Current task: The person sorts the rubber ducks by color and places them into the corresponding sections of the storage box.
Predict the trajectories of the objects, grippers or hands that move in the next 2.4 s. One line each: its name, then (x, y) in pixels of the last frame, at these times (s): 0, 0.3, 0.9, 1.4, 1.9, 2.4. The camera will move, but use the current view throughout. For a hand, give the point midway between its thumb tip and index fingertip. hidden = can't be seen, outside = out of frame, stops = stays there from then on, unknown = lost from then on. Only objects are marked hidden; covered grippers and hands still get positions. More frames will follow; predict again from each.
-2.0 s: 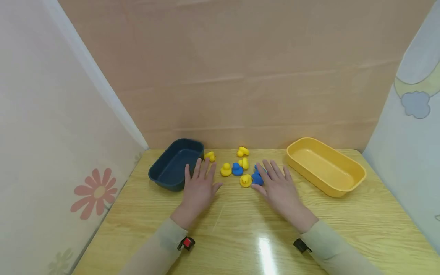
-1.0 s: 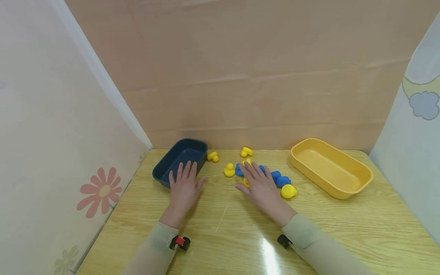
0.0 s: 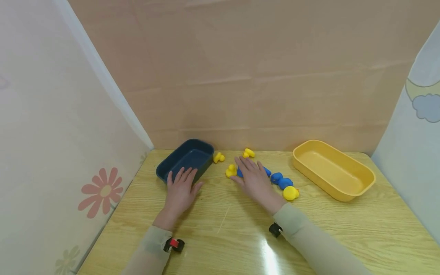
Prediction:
dark blue plastic bin: (185, 162) (189, 162) (197, 166) (196, 166) (193, 165) (193, 165)
left hand: (201, 178) (202, 180) (198, 186) (181, 172) (170, 170) (168, 168)
right hand: (236, 169) (237, 164) (235, 161) (236, 153) (233, 155) (232, 156)

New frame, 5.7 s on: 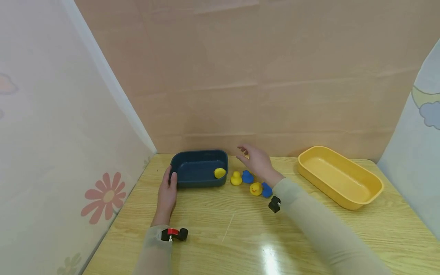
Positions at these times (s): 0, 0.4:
right hand: (241, 153) (255, 149)

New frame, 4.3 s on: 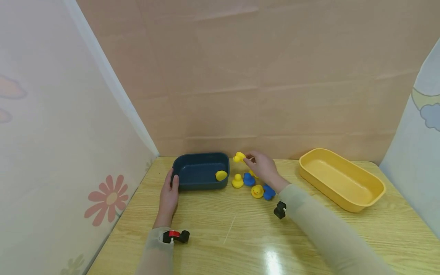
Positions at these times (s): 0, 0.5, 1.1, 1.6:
yellow rubber duck: (239, 157) (225, 164) (217, 169) (211, 179)
right hand: (247, 159) (233, 166) (224, 170) (227, 168)

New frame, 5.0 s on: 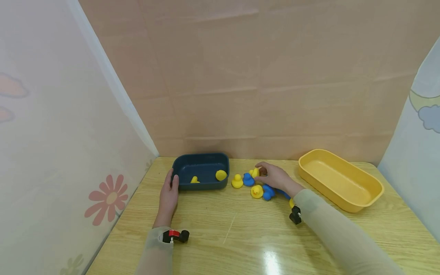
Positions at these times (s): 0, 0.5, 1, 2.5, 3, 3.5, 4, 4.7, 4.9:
yellow rubber duck: (254, 173) (256, 171) (252, 164) (219, 168) (214, 168) (206, 179) stops
right hand: (259, 174) (259, 172) (258, 165) (223, 170) (218, 171) (220, 168) (231, 163) (241, 168) (241, 172)

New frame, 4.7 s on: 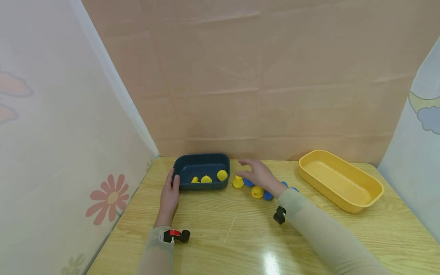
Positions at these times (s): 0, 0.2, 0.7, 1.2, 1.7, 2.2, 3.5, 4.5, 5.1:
yellow rubber duck: (238, 182) (238, 182) (238, 182) (238, 182) (237, 181) (238, 182) (232, 167) (224, 171) (216, 180)
right hand: (242, 169) (242, 172) (240, 178) (240, 181) (240, 182) (240, 182) (235, 168) (226, 171) (230, 168)

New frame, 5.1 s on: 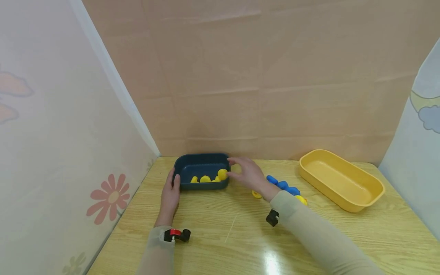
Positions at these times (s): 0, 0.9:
right hand: (230, 168) (251, 163)

